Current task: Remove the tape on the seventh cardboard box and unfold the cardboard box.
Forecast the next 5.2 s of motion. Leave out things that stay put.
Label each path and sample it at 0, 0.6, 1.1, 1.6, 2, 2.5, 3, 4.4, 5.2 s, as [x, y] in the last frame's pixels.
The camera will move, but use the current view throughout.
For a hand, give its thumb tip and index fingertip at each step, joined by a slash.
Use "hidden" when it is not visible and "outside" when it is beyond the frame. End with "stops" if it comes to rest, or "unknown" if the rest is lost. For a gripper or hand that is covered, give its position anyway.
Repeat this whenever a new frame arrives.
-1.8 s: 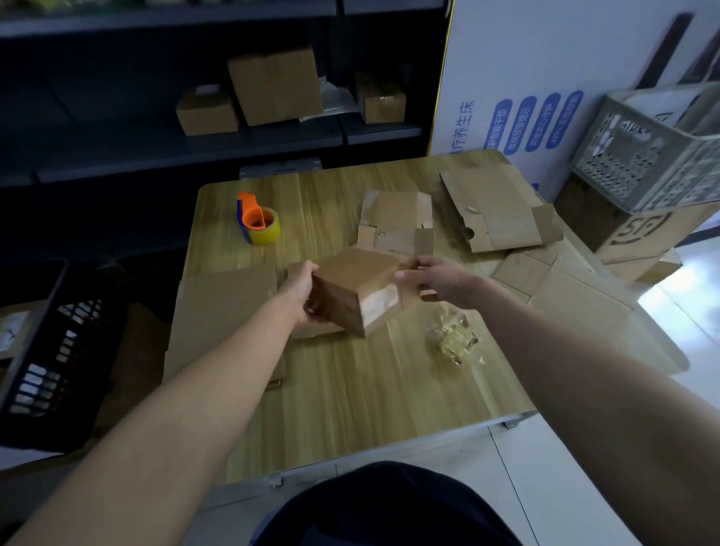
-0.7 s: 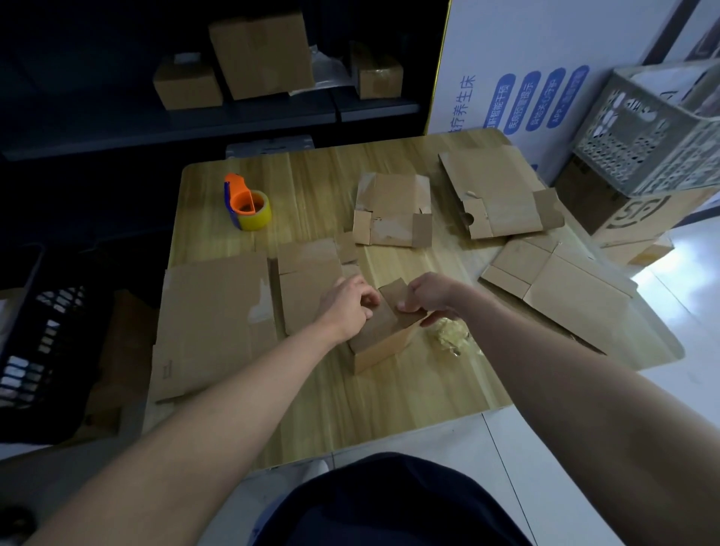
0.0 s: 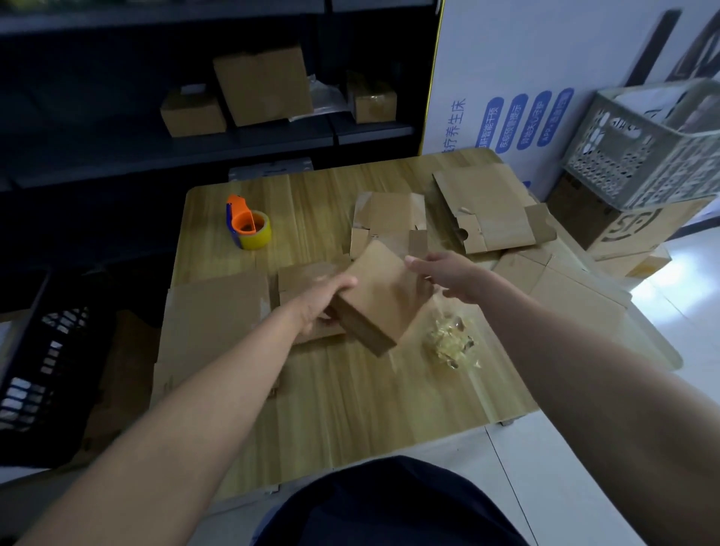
small brown cardboard box: [379, 296] [382, 317] [385, 327] [388, 328] stops
left hand: [361, 281]/[354, 286] [373, 304]/[373, 292] [374, 316]/[373, 319] [372, 316]/[377, 314] [373, 313]/[374, 309] [373, 316]/[379, 303] [392, 323]/[379, 315] [374, 316]/[372, 310] [375, 318]/[367, 313]
right hand: [402, 258]/[413, 269] [398, 288]/[401, 295] [391, 316]/[396, 280] [393, 315]/[403, 279] [399, 304]/[406, 278] [402, 306]/[409, 277] [404, 309]/[408, 282] stops

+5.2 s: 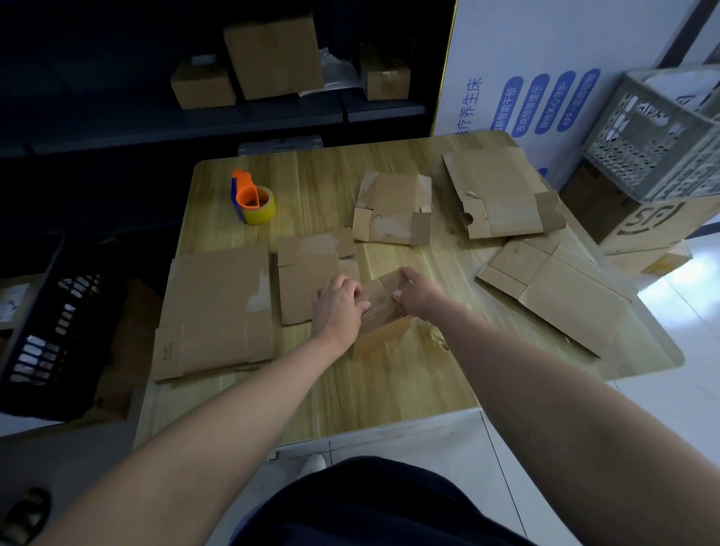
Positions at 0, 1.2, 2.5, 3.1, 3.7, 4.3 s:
small brown cardboard box: [381, 313] [385, 315] [381, 323] [373, 273] [382, 309] [387, 311]
left hand: [368, 296]/[361, 291] [379, 323]/[367, 281] [353, 298]/[370, 289] [352, 259]/[353, 270] [365, 299]/[370, 287] [367, 295]/[373, 298]
right hand: [394, 290]/[403, 264] [401, 280]/[407, 267] [404, 277]/[392, 268] [421, 232]/[429, 243] [399, 271]/[395, 274] [404, 277]/[404, 266]

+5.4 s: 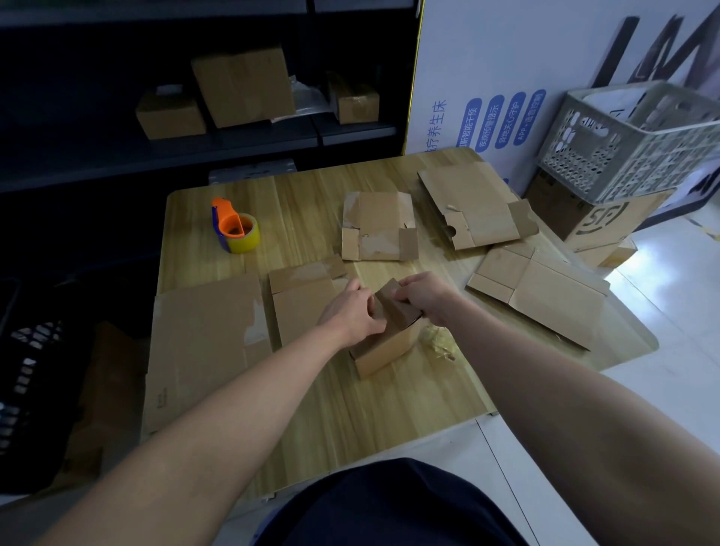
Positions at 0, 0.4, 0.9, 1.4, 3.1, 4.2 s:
small brown cardboard box: [387, 330] [380, 331] [383, 330] [373, 330] [386, 329] [399, 293]
left hand: [386, 320]/[370, 314] [383, 320]/[363, 319] [360, 318]/[370, 303] [359, 319]/[364, 319] [365, 304]/[369, 310] [367, 269]/[373, 278]
right hand: [397, 297]/[391, 292] [386, 297]/[385, 290] [393, 289]/[389, 289] [380, 284]/[374, 286] [388, 277]/[385, 279] [432, 252]/[428, 253]

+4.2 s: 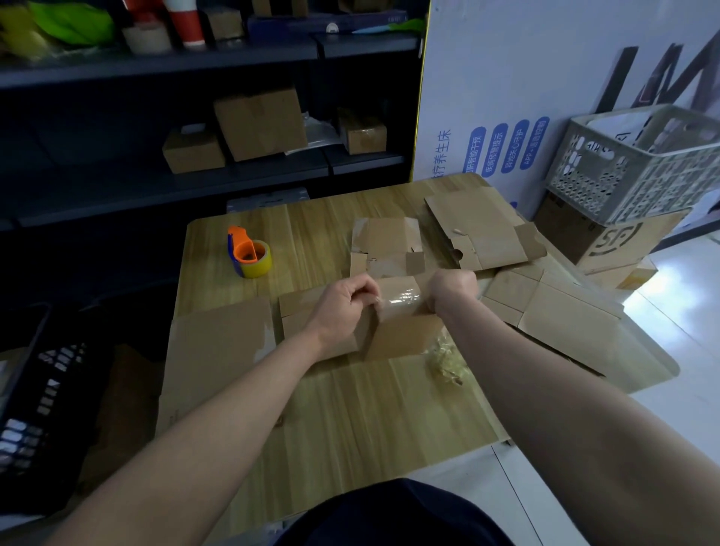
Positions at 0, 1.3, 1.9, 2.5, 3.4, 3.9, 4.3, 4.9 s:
small brown cardboard box: [403, 316] [386, 289] [379, 294] [373, 286] [383, 290] [432, 278] [512, 254] [499, 271]
strip of clear packing tape: [399, 297] [361, 291] [370, 290] [326, 271] [342, 287] [349, 279] [417, 297] [448, 328]
left hand: [371, 293]/[376, 302] [358, 287]/[350, 291] [361, 285]/[351, 289] [308, 266]/[294, 271] [334, 276]/[330, 266] [330, 275]/[325, 266] [416, 293]/[415, 285] [466, 364]/[448, 336]
right hand: [435, 276]/[433, 276] [430, 277]/[429, 278] [374, 321]/[370, 253] [386, 310]/[395, 249] [382, 313]/[389, 255] [450, 308]/[463, 249] [518, 290]/[557, 238] [510, 303]/[543, 248]

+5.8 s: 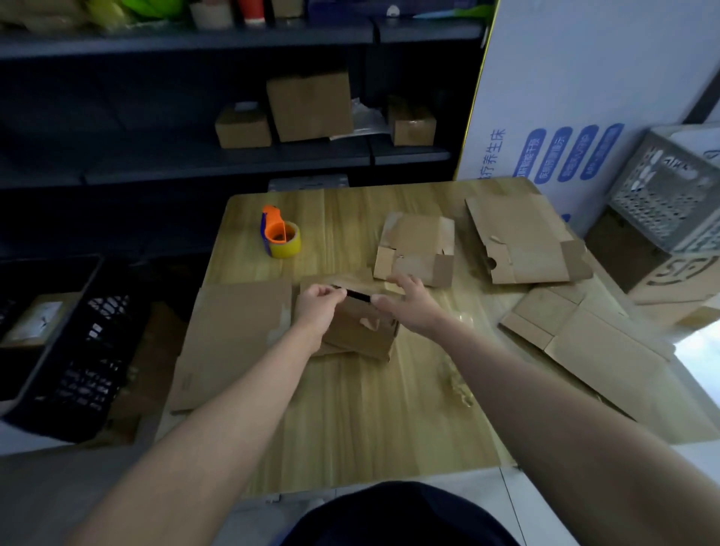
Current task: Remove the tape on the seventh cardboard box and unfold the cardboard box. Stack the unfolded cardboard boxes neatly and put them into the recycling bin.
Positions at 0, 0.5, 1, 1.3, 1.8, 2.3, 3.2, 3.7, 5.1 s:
small brown cardboard box: [360, 323] [359, 300] [352, 305] [352, 294] [344, 305] [347, 312] [342, 313] [357, 351] [362, 362]
small flattened cardboard box: [332, 321] [332, 321] [332, 321] [332, 321] [332, 321] [338, 325] [347, 332] [363, 365] hidden
left hand: [345, 289]/[339, 294] [331, 303]/[328, 282] [341, 295]/[324, 294] [308, 282]/[320, 292] [327, 266]/[328, 276] [307, 290]/[299, 292] [318, 309]/[308, 310] [333, 348]/[322, 342] [210, 341]/[186, 348]
right hand: [371, 298]/[388, 277] [382, 281]/[388, 278] [369, 267]/[378, 270] [371, 294]/[403, 275] [368, 313]/[348, 312] [360, 312]/[380, 308] [357, 305]/[370, 318] [382, 347]/[410, 337] unknown

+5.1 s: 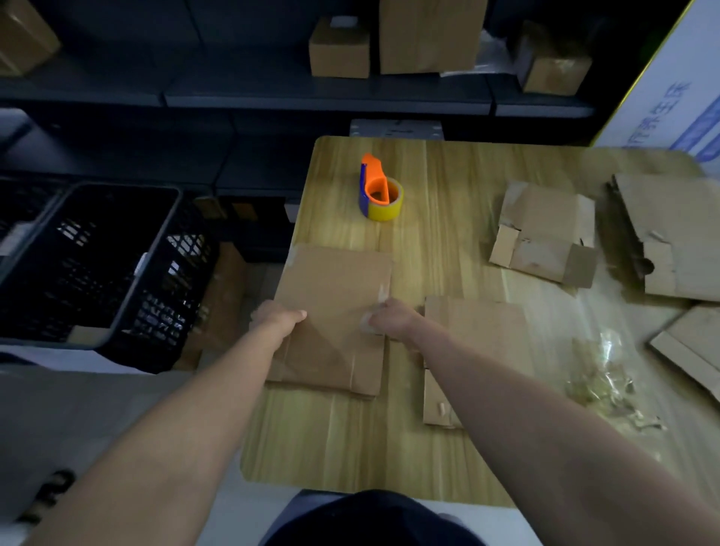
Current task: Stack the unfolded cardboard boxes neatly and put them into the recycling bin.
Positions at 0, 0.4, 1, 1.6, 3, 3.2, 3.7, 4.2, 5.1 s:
large flattened cardboard boxes with torn white patch: [332, 319] [331, 317] [405, 252] [598, 266] [579, 255] [572, 256] [583, 254] [598, 235] [672, 224]
flattened cardboard boxes with round notch: [675, 236] [675, 236] [675, 236] [675, 236] [678, 250] [670, 252] [682, 242] outside outside
left hand: [305, 312]/[277, 313] [309, 303]/[276, 307] [387, 234]/[364, 234] [610, 250]/[561, 248] [602, 242]/[572, 246] [598, 241]/[562, 246] [606, 236]/[572, 242] [628, 219]/[601, 234] [690, 217]/[686, 238]

